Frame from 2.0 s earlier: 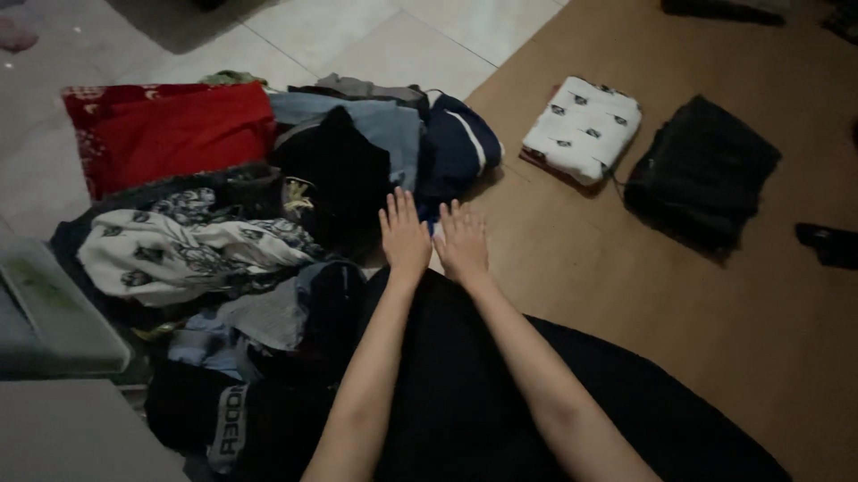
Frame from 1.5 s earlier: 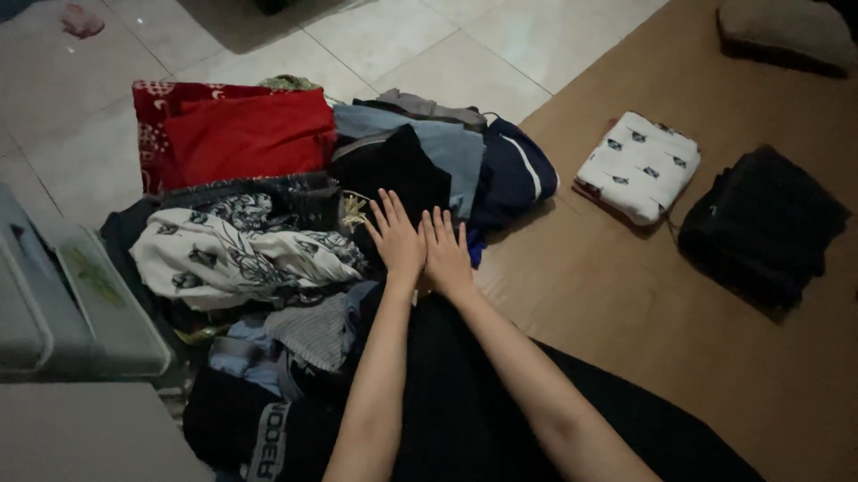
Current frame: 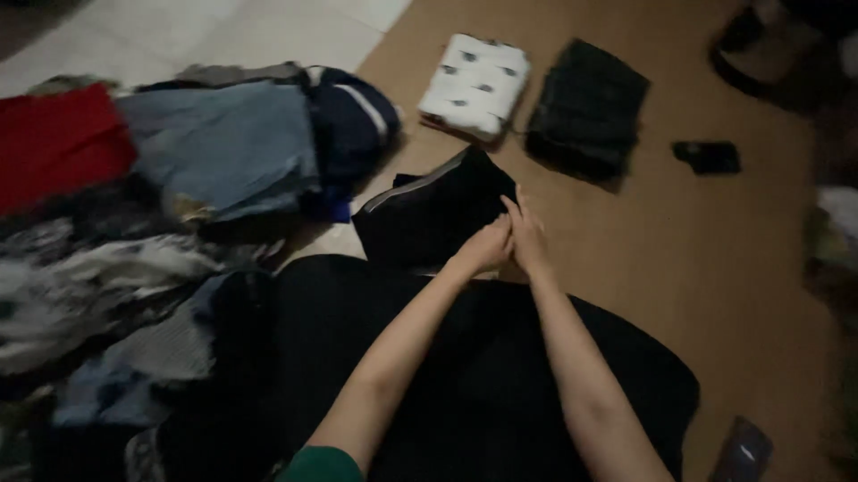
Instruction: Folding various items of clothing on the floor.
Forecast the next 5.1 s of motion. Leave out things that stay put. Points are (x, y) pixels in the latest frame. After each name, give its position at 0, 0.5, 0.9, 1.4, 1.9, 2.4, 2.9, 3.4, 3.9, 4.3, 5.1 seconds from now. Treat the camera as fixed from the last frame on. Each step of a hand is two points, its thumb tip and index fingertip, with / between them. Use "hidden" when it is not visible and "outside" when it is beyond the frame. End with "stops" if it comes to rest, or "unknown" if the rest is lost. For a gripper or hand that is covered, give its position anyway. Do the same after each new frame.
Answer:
black trousers: (432, 212) (507, 215) (521, 218) (543, 246) (557, 256) (557, 250) (541, 222) (510, 219) (521, 225) (521, 225) (532, 214)
left hand: (509, 241)/(506, 212) (463, 222)/(444, 190) (469, 230)/(462, 210) (561, 344)/(586, 329) (540, 290)/(531, 243) (534, 282)/(519, 229) (443, 180)/(435, 150) (506, 261)/(500, 219) (488, 271)/(512, 248) (499, 282)/(506, 242) (488, 242)/(516, 223)
right hand: (505, 220)/(500, 195) (501, 251)/(503, 217) (496, 240)/(502, 207) (569, 216)/(591, 198) (556, 283)/(604, 253) (565, 287)/(618, 258) (685, 239)/(673, 241) (519, 266)/(550, 231) (584, 287)/(574, 252) (623, 304)/(624, 270) (640, 300)/(638, 270)

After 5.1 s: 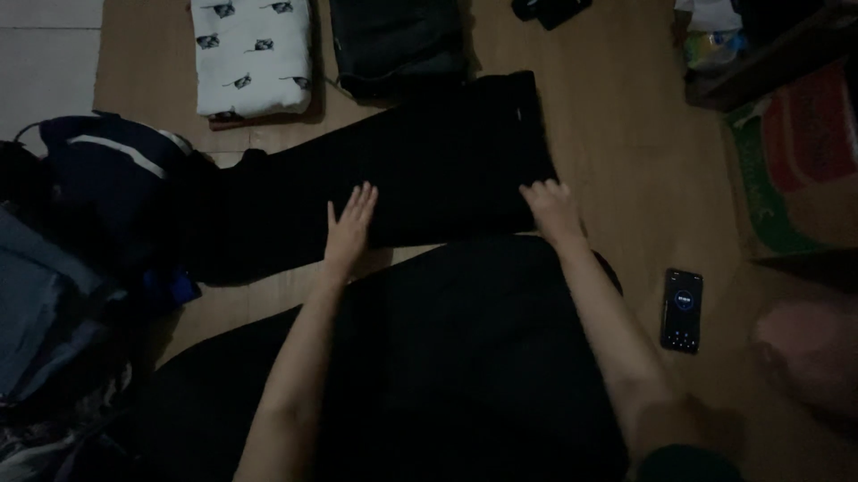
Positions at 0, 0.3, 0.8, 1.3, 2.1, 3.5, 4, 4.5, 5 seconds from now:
black trousers: (375, 185) (374, 184) (376, 192) (377, 194) (378, 212) (406, 205) (400, 198) stops
left hand: (355, 222)/(373, 188) (370, 245)/(377, 205) (380, 250)/(378, 211) (371, 258)/(375, 220) (395, 271)/(390, 234) (328, 223)/(303, 195) (247, 234)/(192, 235) (228, 258)/(193, 266) (202, 274)/(197, 262)
right hand: (538, 208)/(524, 177) (533, 222)/(515, 189) (518, 238)/(513, 191) (538, 211)/(525, 191) (530, 241)/(532, 223) (503, 195)/(500, 164) (360, 228)/(365, 193) (376, 224)/(379, 189) (393, 230)/(392, 205)

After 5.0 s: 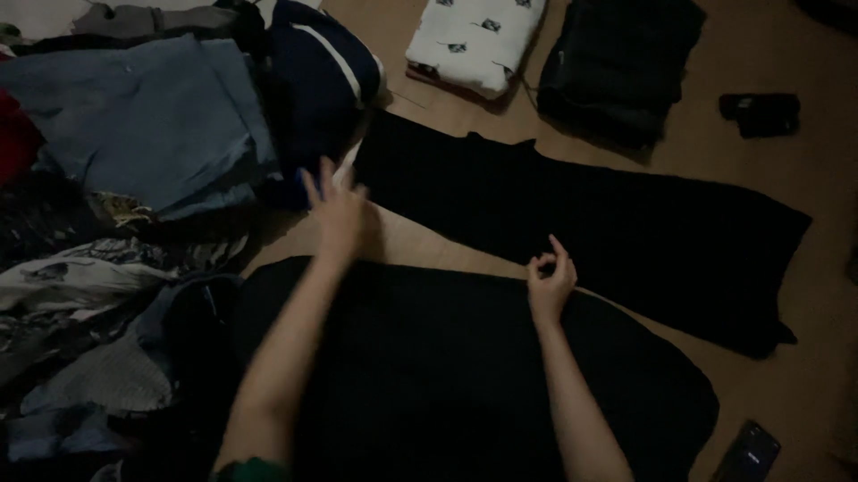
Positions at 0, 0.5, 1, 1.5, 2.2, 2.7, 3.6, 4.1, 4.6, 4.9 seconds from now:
black trousers: (576, 225) (576, 225) (576, 225) (576, 225) (576, 225) (576, 225) (576, 225) (595, 238) (612, 214) (630, 224)
left hand: (362, 204)/(363, 192) (306, 159)/(305, 166) (298, 151)/(301, 152) (292, 150)/(294, 155) (308, 156)/(310, 168) (310, 154)/(306, 154) (313, 156)/(315, 163) (365, 171)/(359, 146) (487, 201)/(470, 197) (507, 192)/(505, 195)
right hand: (535, 257)/(550, 235) (463, 198)/(507, 164) (419, 155)/(460, 107) (438, 165)/(462, 130) (338, 88)/(343, 47) (337, 118)/(343, 71) (386, 227)/(395, 196) (489, 146)/(495, 131) (687, 132)/(690, 116) (755, 179)/(757, 173)

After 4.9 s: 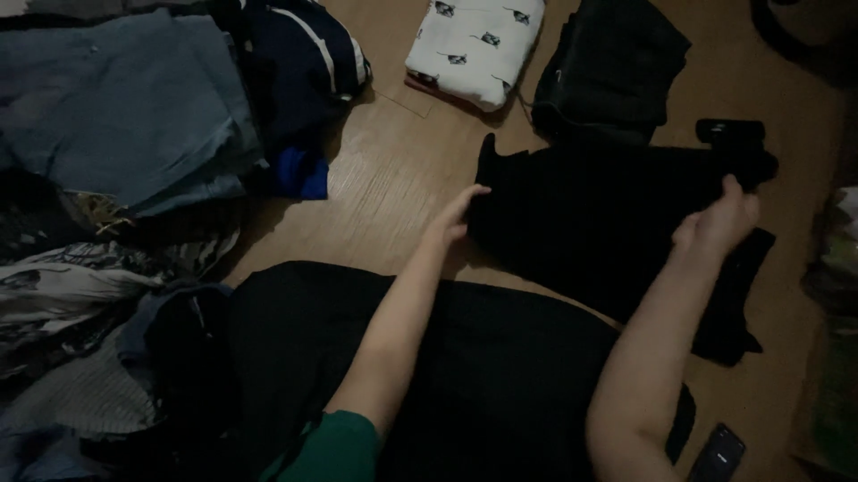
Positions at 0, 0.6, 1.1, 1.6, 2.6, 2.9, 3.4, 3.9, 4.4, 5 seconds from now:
black trousers: (610, 221) (614, 244) (609, 239) (610, 237) (557, 227) (556, 230) (561, 231) (508, 212) (525, 203) (497, 210)
left hand: (489, 191)/(485, 194) (472, 189)/(475, 200) (496, 218)/(485, 218) (499, 201)/(462, 169) (355, 164)/(355, 164) (350, 184)/(341, 178) (369, 191)/(338, 185) (296, 134)/(272, 125) (465, 111)/(449, 85) (441, 190)/(439, 175)
right hand: (729, 175)/(730, 169) (783, 219)/(787, 212) (750, 220)/(753, 218) (752, 223)/(755, 222) (438, 216)/(451, 181) (496, 220)/(522, 198) (495, 233)/(520, 209) (432, 225)/(451, 198) (546, 190)/(505, 183) (547, 219)/(559, 215)

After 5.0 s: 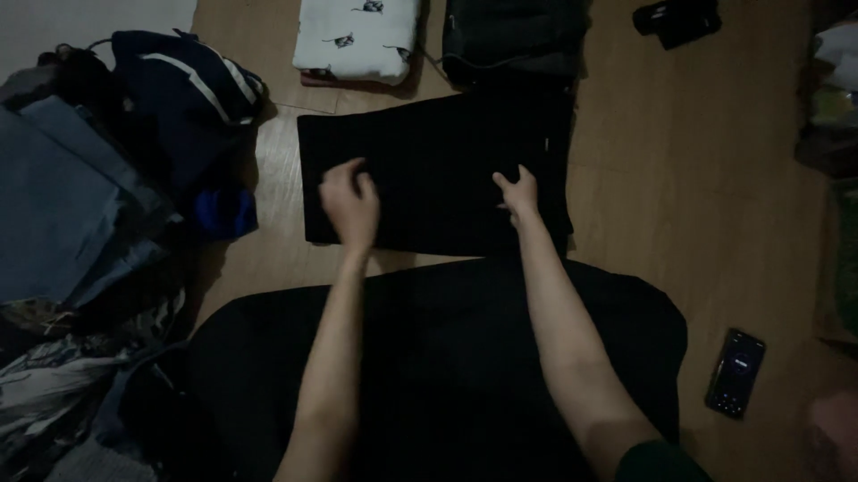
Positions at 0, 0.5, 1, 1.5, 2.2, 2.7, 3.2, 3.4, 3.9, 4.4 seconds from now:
black trousers: (440, 177) (454, 175) (487, 169) (494, 164) (476, 162) (486, 163) (449, 159) (407, 175) (385, 156) (442, 151)
left hand: (367, 177)/(361, 162) (346, 189)/(340, 172) (400, 189)/(384, 159) (402, 188)/(384, 158) (394, 190)/(388, 159) (454, 183)/(421, 169) (258, 103)/(229, 89) (180, 121)/(164, 107) (109, 136)/(102, 132) (414, 138)/(396, 105)
right hand: (494, 170)/(509, 161) (579, 191)/(582, 183) (644, 184)/(656, 170) (644, 170)/(660, 160) (463, 208)/(466, 189) (495, 201)/(526, 172) (500, 209)/(535, 167) (527, 208)/(562, 164) (483, 205)/(497, 167) (488, 161)/(465, 153)

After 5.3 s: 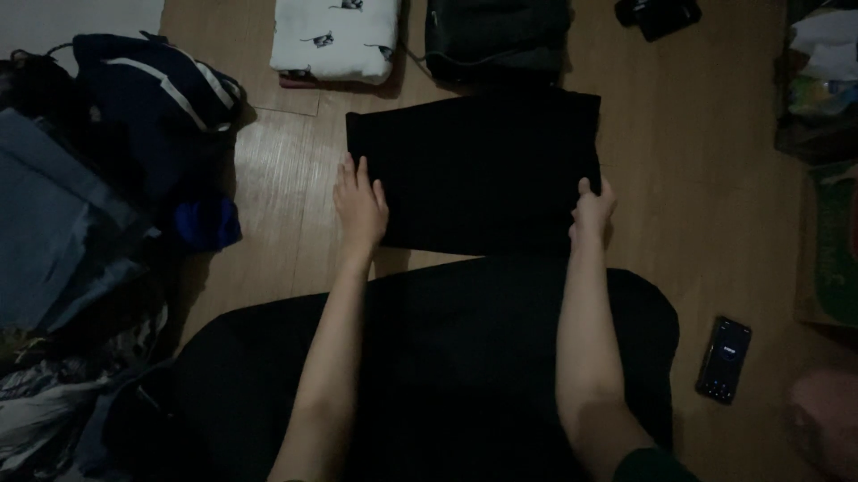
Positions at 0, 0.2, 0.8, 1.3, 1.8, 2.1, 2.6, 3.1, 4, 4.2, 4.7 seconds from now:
black trousers: (476, 174) (460, 178) (460, 178) (460, 178) (377, 189) (404, 181) (410, 183) stops
left hand: (377, 181)/(360, 158) (391, 182)/(374, 153) (345, 182)/(326, 155) (283, 202)/(258, 177) (278, 184)/(274, 165) (448, 196)/(416, 152) (386, 187)/(364, 161) (414, 205)/(396, 173) (405, 205)/(392, 174) (405, 226)/(397, 198) (410, 434)/(437, 402)
right hand: (578, 180)/(586, 172) (542, 185)/(567, 160) (464, 198)/(486, 167) (386, 227)/(401, 187) (375, 219)/(385, 188) (450, 152)/(446, 156) (440, 180)/(446, 162) (420, 201)/(432, 167) (413, 210)/(426, 174) (418, 222)/(429, 186) (436, 215)/(457, 178)

